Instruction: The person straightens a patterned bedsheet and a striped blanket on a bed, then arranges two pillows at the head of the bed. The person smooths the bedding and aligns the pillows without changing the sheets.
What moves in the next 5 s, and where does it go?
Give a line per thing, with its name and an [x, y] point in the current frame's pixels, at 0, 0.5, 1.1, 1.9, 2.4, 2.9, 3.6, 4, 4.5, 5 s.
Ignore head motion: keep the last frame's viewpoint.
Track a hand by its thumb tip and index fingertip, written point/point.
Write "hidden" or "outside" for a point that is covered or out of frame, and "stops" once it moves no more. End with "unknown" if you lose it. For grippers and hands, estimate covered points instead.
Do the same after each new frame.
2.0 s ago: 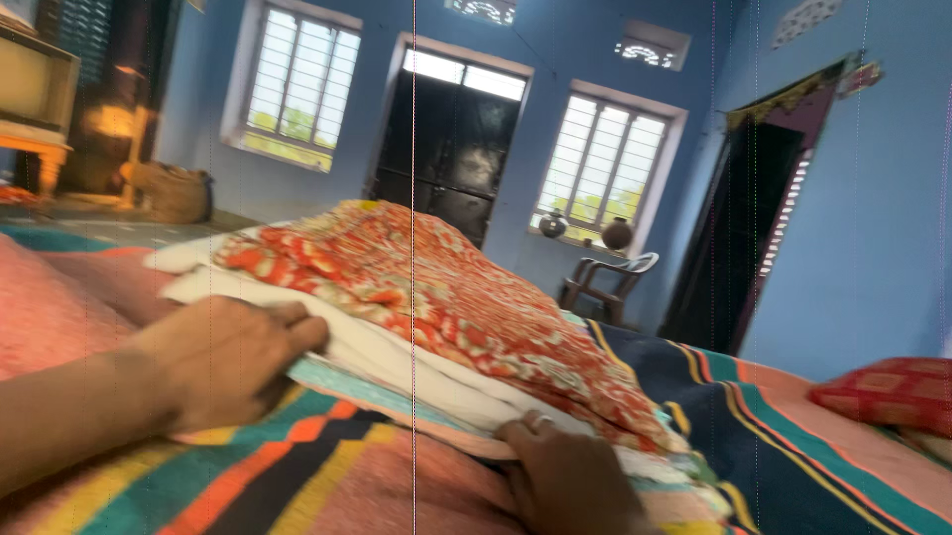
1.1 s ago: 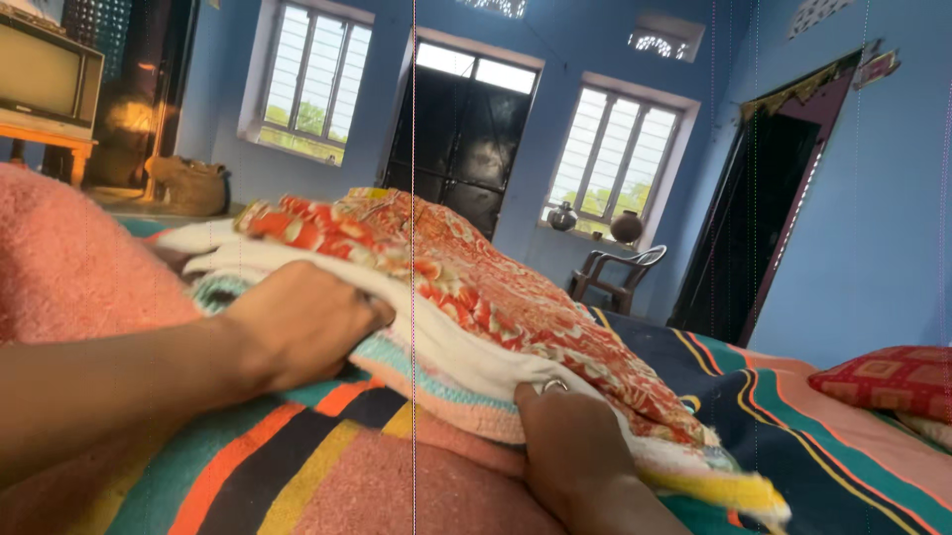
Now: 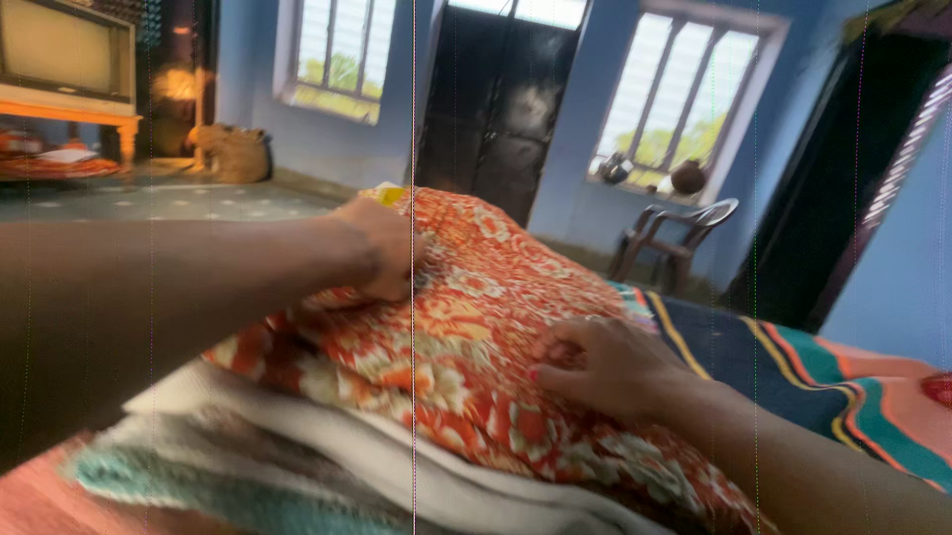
folded orange floral bedsheet stack: [454, 349] [553, 412] stops
left hand: [408, 294]/[408, 281] [451, 273]/[451, 266] [553, 183]/[566, 174] [388, 110]/[401, 111] [303, 108]/[314, 110] [365, 134]/[377, 134] [416, 169]/[423, 168] [467, 184]/[473, 187] [509, 180]/[518, 179] [461, 235]/[477, 238]
right hand: [536, 387]/[546, 368] [577, 366]/[563, 336] [659, 216]/[645, 206] [485, 184]/[498, 183] [414, 173]/[441, 180] [452, 191]/[482, 195] [454, 197]/[478, 201] [505, 236]/[530, 240] [469, 230]/[492, 240] [418, 274]/[431, 287]

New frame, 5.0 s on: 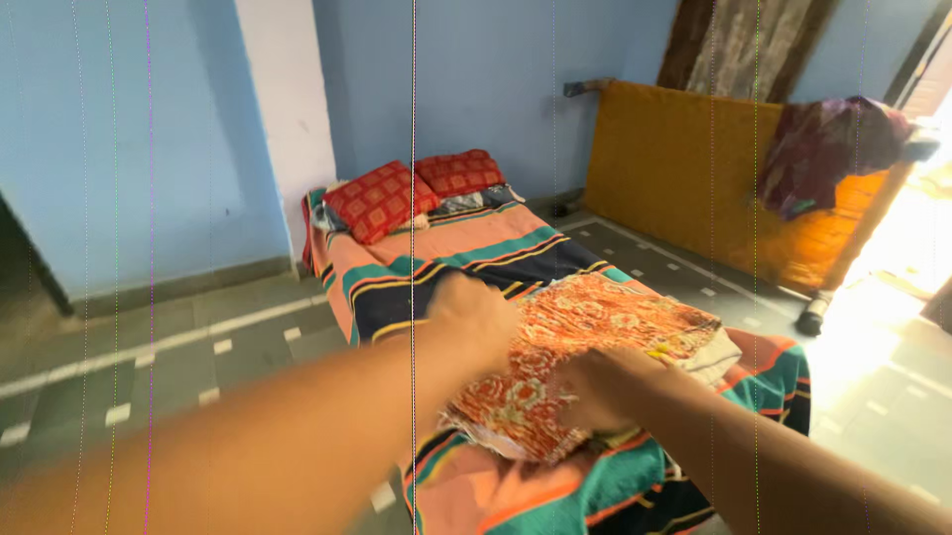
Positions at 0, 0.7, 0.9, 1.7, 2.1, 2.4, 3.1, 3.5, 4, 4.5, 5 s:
pink, teal and navy striped blanket: [446, 275] [446, 275] [446, 275] [399, 292] [396, 294] [406, 294] [380, 291] [376, 285] [377, 293] [380, 284] [369, 288]
left hand: [498, 372]/[489, 354] [515, 428]/[500, 414] [524, 413]/[516, 397] [513, 386]/[502, 378] [506, 381]/[500, 379] [481, 403]/[480, 404] [445, 385]/[456, 399] [457, 381]/[461, 392] [447, 394]/[449, 406] [478, 397]/[482, 366] [458, 372]/[456, 371]
right hand: [561, 421]/[558, 401] [522, 469]/[533, 448] [507, 428]/[509, 426] [514, 385]/[526, 381] [536, 371]/[547, 377] [549, 395]/[561, 387] [464, 450]/[490, 377] [481, 440]/[504, 385] [482, 412]/[504, 393] [469, 410]/[489, 400] [463, 395]/[471, 385]

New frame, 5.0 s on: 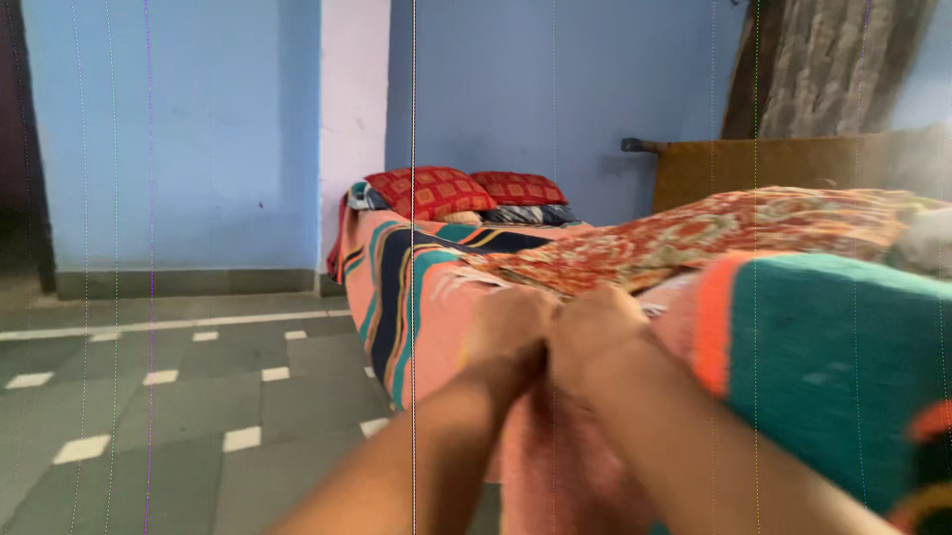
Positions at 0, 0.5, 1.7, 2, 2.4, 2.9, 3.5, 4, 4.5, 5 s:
folded orange floral bedsheet stack: [714, 235] [714, 235] [714, 235] [714, 235] [714, 260] [710, 252] [718, 237] [689, 240] [675, 234] [689, 243]
pink, teal and navy striped blanket: [409, 260] [408, 256] [382, 250] [390, 257] [396, 259] [403, 257] [393, 247] stops
left hand: [556, 315]/[548, 321] [534, 299]/[527, 306] [577, 289]/[587, 284] [570, 283]/[573, 246] [553, 263]/[568, 259] [545, 265]/[552, 256] [541, 258]/[550, 256] [538, 270]/[530, 245] [521, 260]/[525, 252] [510, 262]/[521, 240]
right hand: [569, 350]/[579, 342] [555, 339]/[563, 331] [545, 286]/[627, 312] [519, 268]/[558, 273] [543, 270]/[575, 283] [549, 292]/[574, 294] [560, 282]/[563, 285] [552, 287]/[557, 286] [511, 272]/[529, 261] [518, 274]/[540, 273]

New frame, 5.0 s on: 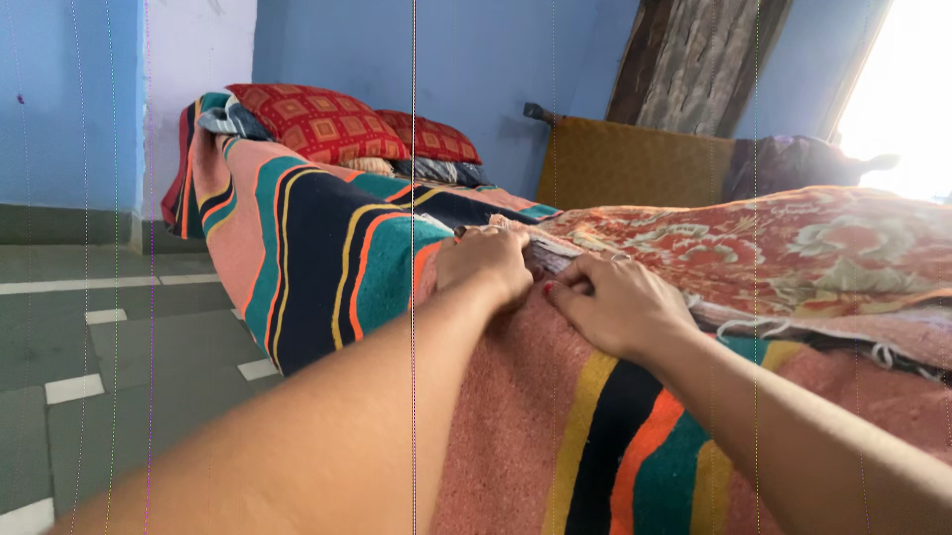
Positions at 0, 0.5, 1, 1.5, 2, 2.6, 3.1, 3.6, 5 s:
folded orange floral bedsheet stack: [759, 260] [764, 255] [770, 253] [730, 261] [771, 257] [749, 237] [647, 233] [669, 231] [635, 230]
pink, teal and navy striped blanket: [350, 238] [350, 234] [349, 228] [344, 229] [365, 223] [359, 230] [352, 229] [358, 224] [347, 204]
left hand: [518, 271]/[522, 240] [517, 258]/[518, 248] [518, 264]/[507, 241] [499, 265]/[472, 237] [514, 280]/[481, 241] [526, 272]/[509, 261] [497, 241]/[492, 242] [510, 259]/[505, 246] [410, 204]/[354, 219]
right hand: [554, 293]/[569, 289] [555, 290]/[567, 291] [544, 299]/[567, 276] [516, 310]/[527, 280] [529, 317]/[546, 282] [559, 320]/[600, 304] [472, 312]/[496, 246] [487, 274]/[498, 276] [459, 235]/[477, 240]

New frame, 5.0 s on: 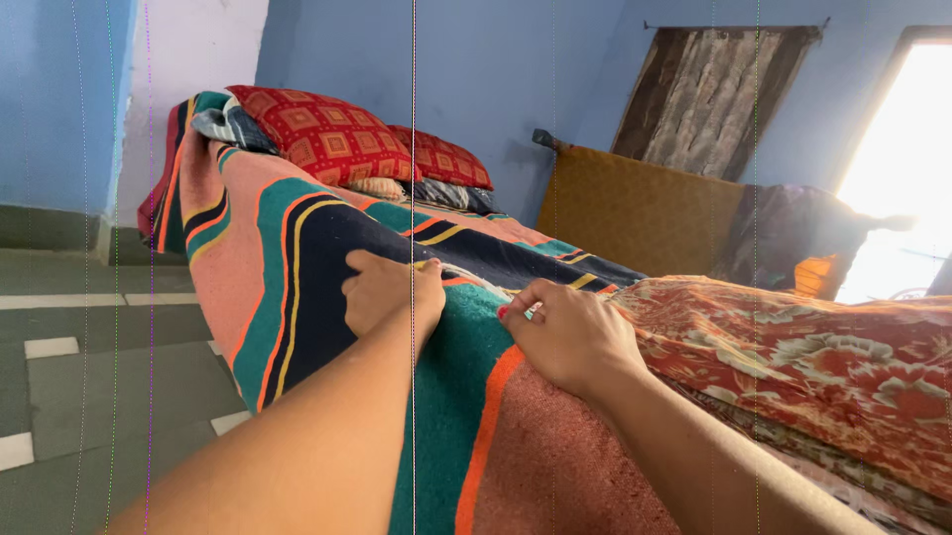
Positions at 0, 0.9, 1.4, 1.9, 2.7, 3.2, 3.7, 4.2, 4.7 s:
folded orange floral bedsheet stack: [788, 372] [800, 381] [822, 371] [816, 367] [839, 374] [819, 344] [843, 356] [802, 351] [761, 346]
left hand: [439, 262]/[367, 273] [412, 262]/[387, 301] [399, 285]/[386, 316] [493, 284]/[463, 264] [511, 289]/[490, 270] [517, 285]/[496, 267] [511, 283]/[491, 267] stops
right hand: [507, 316]/[523, 317] [508, 315]/[524, 316] [501, 315]/[519, 313] [482, 310]/[519, 282] [531, 325]/[558, 301] [565, 314]/[579, 323] [546, 324]/[568, 331] [568, 306]/[579, 315] [575, 321]/[584, 336]

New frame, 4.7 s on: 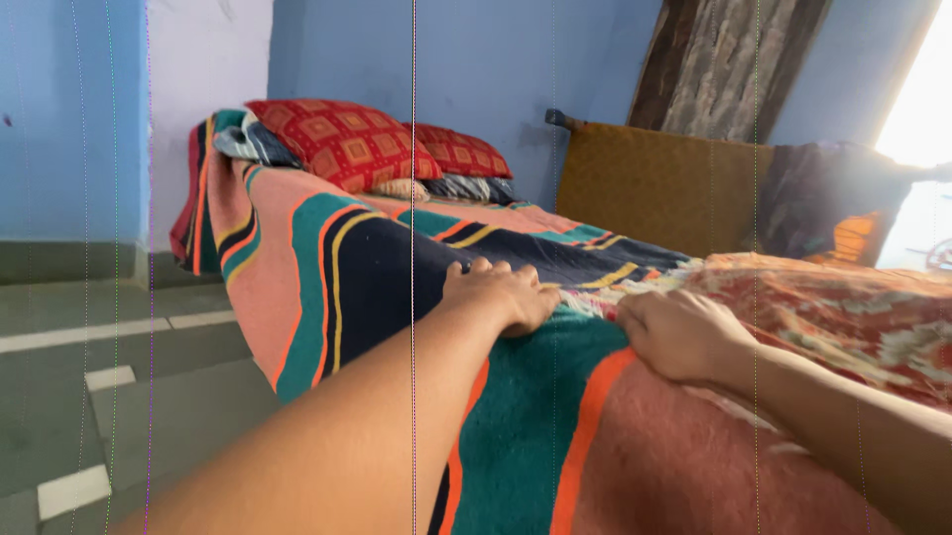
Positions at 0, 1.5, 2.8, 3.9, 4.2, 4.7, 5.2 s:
folded orange floral bedsheet stack: [818, 327] [703, 290] stops
pink, teal and navy striped blanket: [409, 267] [476, 272] [454, 284] [439, 298] [433, 294] [441, 302] [428, 306]
left hand: [556, 288]/[531, 274] [442, 262]/[418, 235] [447, 251]/[427, 250] [424, 224]/[412, 239] [409, 207]/[404, 218] [415, 238]/[376, 214] [344, 234]/[325, 231]
right hand: [627, 320]/[635, 333] [497, 291]/[519, 302] [417, 259]/[462, 270] [426, 251]/[462, 257] [427, 234]/[448, 237] [449, 269]/[454, 267] [412, 275]/[460, 247]

